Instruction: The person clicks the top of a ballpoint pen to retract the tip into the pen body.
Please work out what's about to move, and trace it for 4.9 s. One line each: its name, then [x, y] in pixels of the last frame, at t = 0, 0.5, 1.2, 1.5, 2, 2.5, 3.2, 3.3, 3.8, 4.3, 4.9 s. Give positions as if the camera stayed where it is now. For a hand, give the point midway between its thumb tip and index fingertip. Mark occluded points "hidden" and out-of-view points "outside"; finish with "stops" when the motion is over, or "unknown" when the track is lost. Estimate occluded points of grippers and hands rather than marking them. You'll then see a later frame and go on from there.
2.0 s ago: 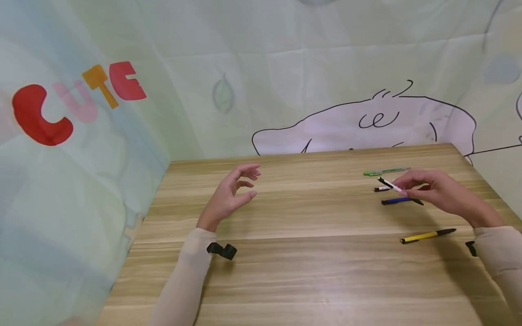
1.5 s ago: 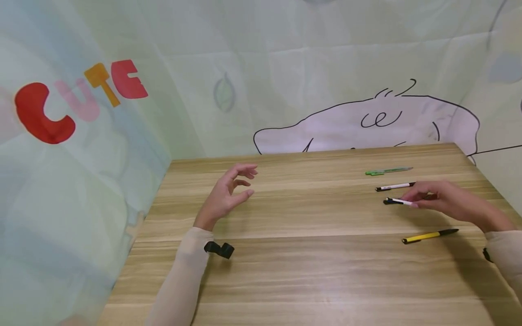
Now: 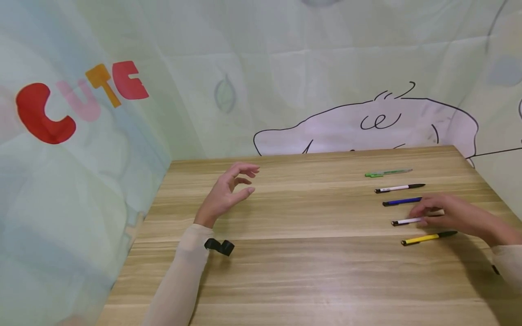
yellow and black pen: [429, 237] [429, 237] [425, 237] [425, 234] [425, 233] [416, 219] [408, 194] [406, 191] [395, 180] [385, 173] [372, 169]
left hand: [247, 178] [247, 178] [250, 177] [249, 178] [250, 178] [257, 176] [277, 170] [281, 170] [298, 164] [315, 160] [332, 158]
right hand: [401, 221] [404, 229] [407, 235] [408, 236] [410, 234] [404, 220] [395, 196] [392, 193] [381, 183] [370, 175] [358, 170]

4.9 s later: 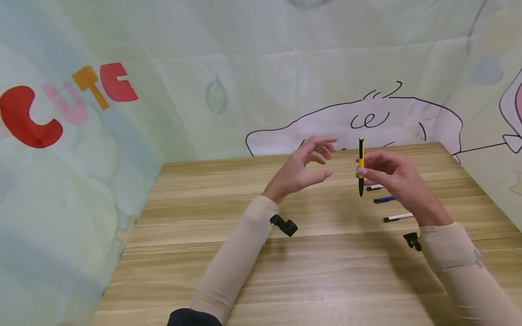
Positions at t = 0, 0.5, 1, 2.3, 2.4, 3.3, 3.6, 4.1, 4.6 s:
yellow and black pen: [361, 167] [354, 164] [351, 163] [349, 162] [349, 162] [349, 161] [352, 167] [362, 175] [377, 186]
left hand: [323, 157] [335, 156] [338, 154] [342, 154] [341, 154] [339, 153] [329, 154] [298, 160] [276, 165]
right hand: [348, 168] [341, 166] [338, 164] [337, 161] [336, 161] [336, 162] [338, 168] [349, 178] [362, 188]

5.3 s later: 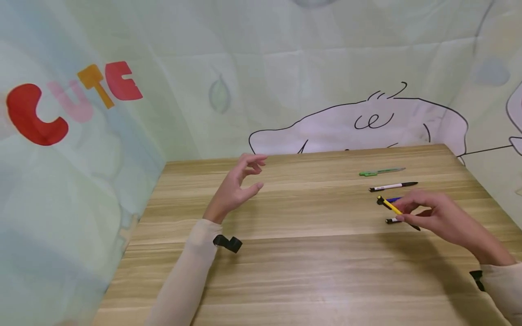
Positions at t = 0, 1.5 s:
yellow and black pen: [398, 213] [424, 239]
left hand: [255, 171] [242, 174]
right hand: [383, 213] [407, 241]

